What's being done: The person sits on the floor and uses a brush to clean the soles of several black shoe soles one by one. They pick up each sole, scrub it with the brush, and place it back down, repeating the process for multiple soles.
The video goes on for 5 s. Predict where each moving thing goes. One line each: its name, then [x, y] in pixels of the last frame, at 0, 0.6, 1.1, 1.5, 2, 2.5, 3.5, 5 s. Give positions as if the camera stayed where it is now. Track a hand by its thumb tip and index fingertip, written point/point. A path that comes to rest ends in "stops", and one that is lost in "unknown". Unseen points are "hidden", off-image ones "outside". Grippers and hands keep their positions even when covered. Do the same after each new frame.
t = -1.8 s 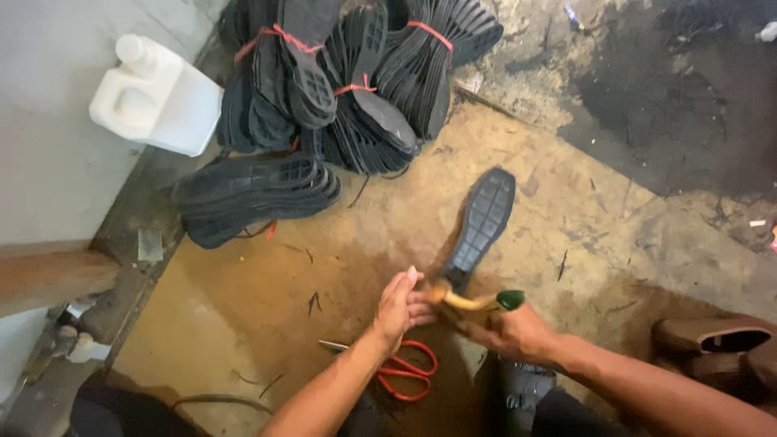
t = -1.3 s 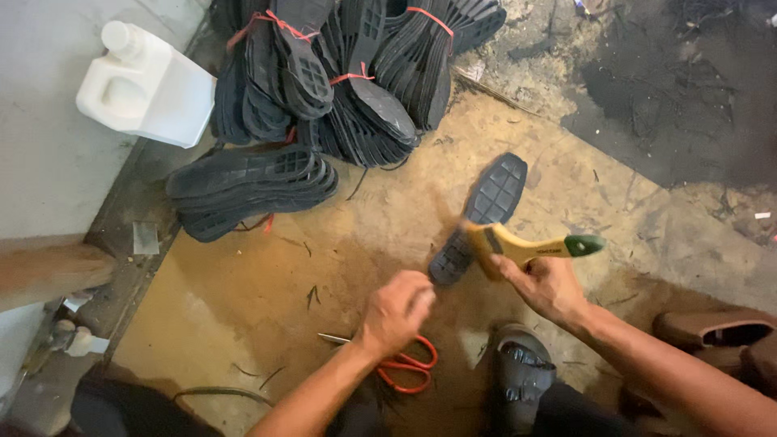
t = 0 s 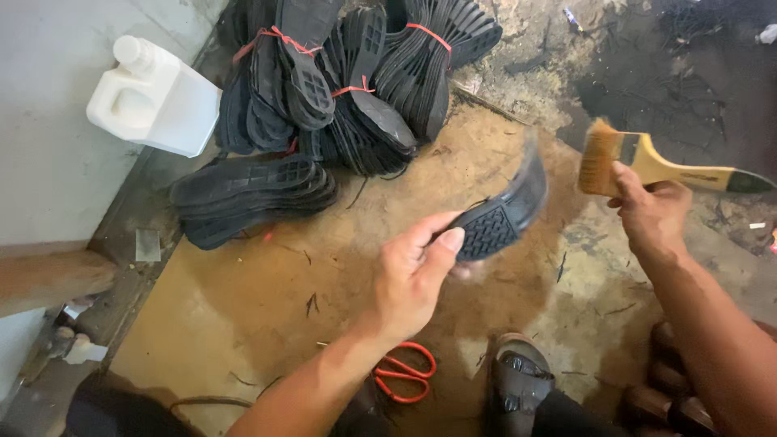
wooden brush with green tip: [656, 168] [552, 187] [519, 179] [453, 346] [477, 264] [475, 212] [480, 211] [611, 136]
black rubber shoe sole: [500, 216] [456, 215] [454, 222] [462, 208] [421, 219] [444, 237] [421, 230] [303, 266]
left hand: [453, 245]/[461, 227] [422, 303]/[424, 276] [413, 276]/[409, 254] [441, 280]/[438, 244] [378, 261]/[384, 246] [406, 277]/[411, 263] [400, 297]/[393, 264] [293, 321]/[282, 300]
right hand: [618, 169]/[624, 172] [529, 208]/[528, 198] [507, 195]/[514, 204] [469, 357]/[470, 345] [465, 285]/[465, 274] [492, 219]/[488, 202] [509, 226]/[505, 222] [567, 160]/[567, 156]

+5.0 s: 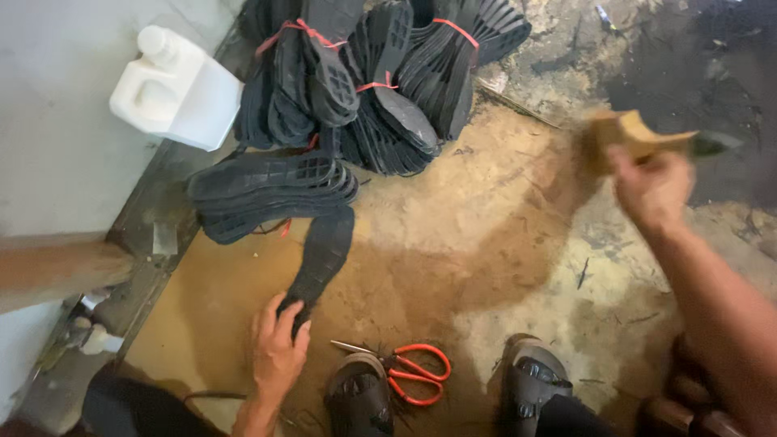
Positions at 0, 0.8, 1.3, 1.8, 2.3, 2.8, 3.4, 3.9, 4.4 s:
wooden brush with green tip: [643, 140] [530, 266] [501, 344] [499, 262] [596, 155] [598, 134] [548, 202] [623, 189] [549, 205]
red-handled scissors: [401, 368] [401, 368] [418, 379] [382, 323] [339, 343] [335, 333] stops
black rubber shoe sole: [267, 174] [267, 174] [267, 174] [267, 174] [267, 174] [267, 174] [287, 174] [473, 237] [476, 217]
left hand: [308, 320]/[298, 298] [432, 356]/[444, 330] [426, 358]/[445, 341] [373, 326]/[381, 287] [323, 331]/[315, 309] [317, 225]/[328, 174] [325, 213]/[336, 167] [410, 248]/[402, 233] [434, 283]/[435, 262]
right hand: [595, 164]/[594, 159] [527, 286]/[521, 265] [507, 371]/[498, 348] [490, 308]/[485, 295] [555, 184]/[554, 177] [586, 167]/[588, 160] [545, 226]/[543, 212] [591, 200]/[600, 191] [537, 229]/[535, 218]

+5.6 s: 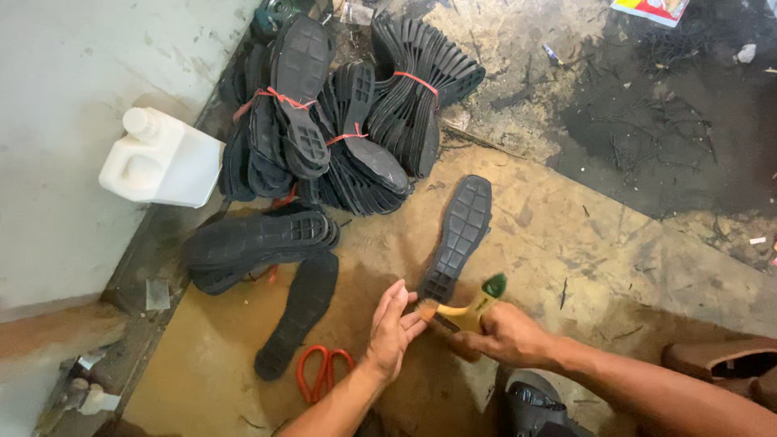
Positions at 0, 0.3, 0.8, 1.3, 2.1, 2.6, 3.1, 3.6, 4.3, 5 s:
wooden brush with green tip: [459, 311] [460, 311] [462, 310] [452, 310] [475, 281] [545, 152] [568, 128] [633, 165] [468, 257] [448, 324]
black rubber shoe sole: [456, 239] [456, 239] [456, 239] [456, 239] [465, 237] [463, 237] [461, 240] [495, 226] [452, 243] [452, 241]
left hand: [400, 295]/[404, 283] [399, 289]/[407, 277] [396, 288]/[406, 276] [394, 288]/[408, 278] [438, 350]/[439, 319] [433, 347]/[433, 323] [435, 330]/[435, 310] [444, 263]/[454, 246] [426, 332]/[429, 307] [396, 284]/[401, 273]
right hand: [462, 320]/[459, 311] [466, 324]/[472, 321] [470, 319]/[470, 304] [468, 321]/[470, 312] [472, 301]/[475, 288] [529, 184]/[534, 184] [539, 154]/[552, 157] [599, 173]/[600, 180] [477, 269]/[475, 253] [454, 350]/[462, 339]

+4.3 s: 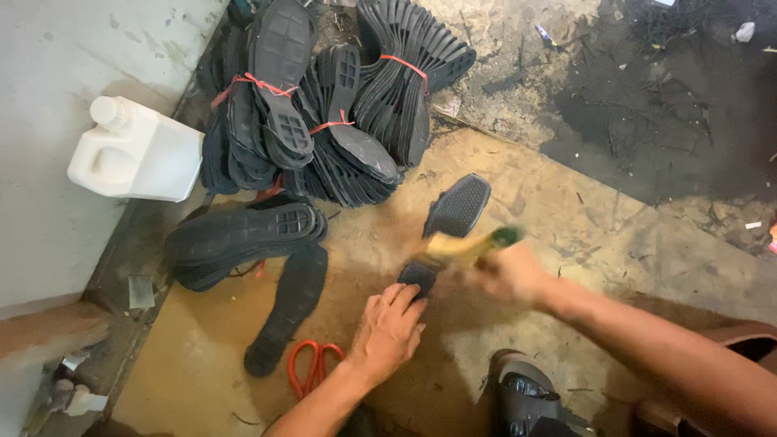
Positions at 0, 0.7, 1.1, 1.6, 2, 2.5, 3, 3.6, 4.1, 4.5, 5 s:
wooden brush with green tip: [461, 249] [443, 317] [422, 355] [433, 286] [456, 210] [528, 204] [594, 180] [376, 331] [562, 173] [669, 155] [586, 196]
black rubber shoe sole: [446, 234] [445, 232] [448, 213] [432, 241] [426, 252] [418, 251] [288, 302] [291, 312] [282, 327] stops
black rubber shoe sole: [242, 232] [242, 232] [242, 232] [242, 232] [242, 232] [242, 232] [242, 232] [242, 232] [242, 232] [227, 235] [390, 237]
left hand: [419, 326]/[422, 300] [389, 277]/[394, 266] [411, 268]/[411, 243] [389, 293]/[399, 278] [389, 292]/[396, 274] [392, 311]/[389, 275] [281, 360]/[263, 332] [286, 365]/[270, 335] [296, 263]/[284, 222] [290, 246]/[297, 198] [329, 253]/[314, 238]
right hand: [471, 261]/[469, 244] [449, 343]/[456, 332] [444, 359]/[437, 347] [445, 288]/[437, 271] [475, 225]/[476, 215] [528, 237]/[518, 223] [569, 196]/[579, 188] [391, 339]/[388, 324] [560, 202]/[555, 182] [642, 180]/[645, 169] [567, 209]/[571, 185]

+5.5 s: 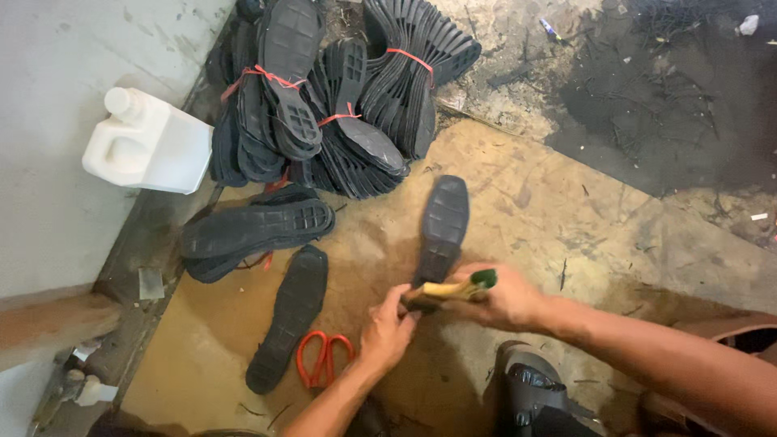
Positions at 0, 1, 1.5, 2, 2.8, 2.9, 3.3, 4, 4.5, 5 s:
wooden brush with green tip: [444, 291] [499, 203] [458, 285] [448, 315] [464, 329] [465, 308] [540, 138] [562, 172] [615, 175] [451, 269]
black rubber shoe sole: [438, 243] [451, 246] [456, 238] [457, 244] [462, 248] [462, 245] [462, 245] [465, 241] [488, 202] [461, 226]
left hand: [416, 312]/[407, 287] [417, 299]/[416, 284] [418, 298]/[417, 286] [419, 298]/[420, 288] [418, 299]/[421, 290] [418, 299]/[421, 290] [419, 299]/[423, 292] [442, 313]/[438, 278] [431, 271]/[437, 252] [434, 322]/[442, 296]
right hand: [459, 306]/[454, 290] [472, 232]/[477, 238] [454, 314]/[477, 324] [457, 318]/[466, 313] [469, 340]/[490, 336] [461, 338]/[472, 327] [526, 174]/[533, 177] [547, 183]/[555, 169] [583, 181]/[590, 187] [469, 267]/[465, 251]

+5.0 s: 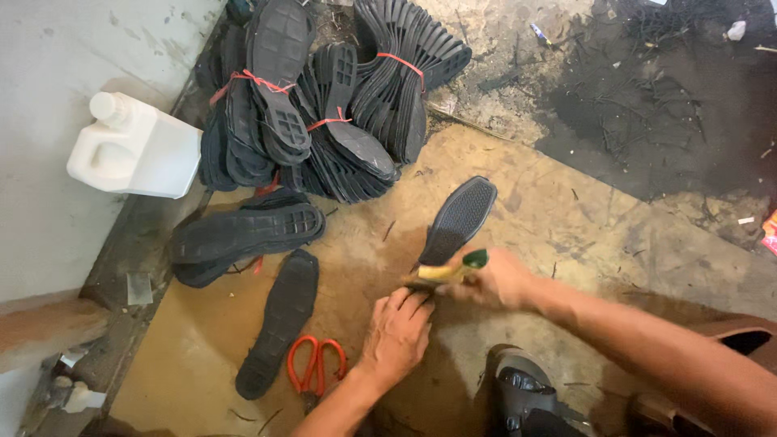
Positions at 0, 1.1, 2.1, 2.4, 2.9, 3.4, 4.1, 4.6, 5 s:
wooden brush with green tip: [443, 273] [440, 367] [493, 157] [560, 138] [559, 179] [439, 210] [436, 242] [575, 93] [582, 173]
black rubber shoe sole: [452, 231] [451, 228] [435, 254] [428, 256] [409, 269] [397, 292] [286, 308] [276, 324] [276, 324]
left hand: [426, 327]/[434, 301] [430, 298]/[430, 262] [394, 300]/[401, 285] [386, 300]/[384, 282] [380, 313]/[396, 293] [368, 309]/[392, 304] [281, 369]/[260, 342] [265, 301]/[246, 273] [310, 242]/[309, 199]
right hand: [461, 271]/[456, 255] [448, 388]/[454, 371] [469, 185]/[475, 174] [522, 158]/[528, 146] [519, 209]/[516, 191] [445, 238]/[439, 223] [449, 265]/[447, 251] [546, 118]/[549, 113] [566, 195]/[567, 183]

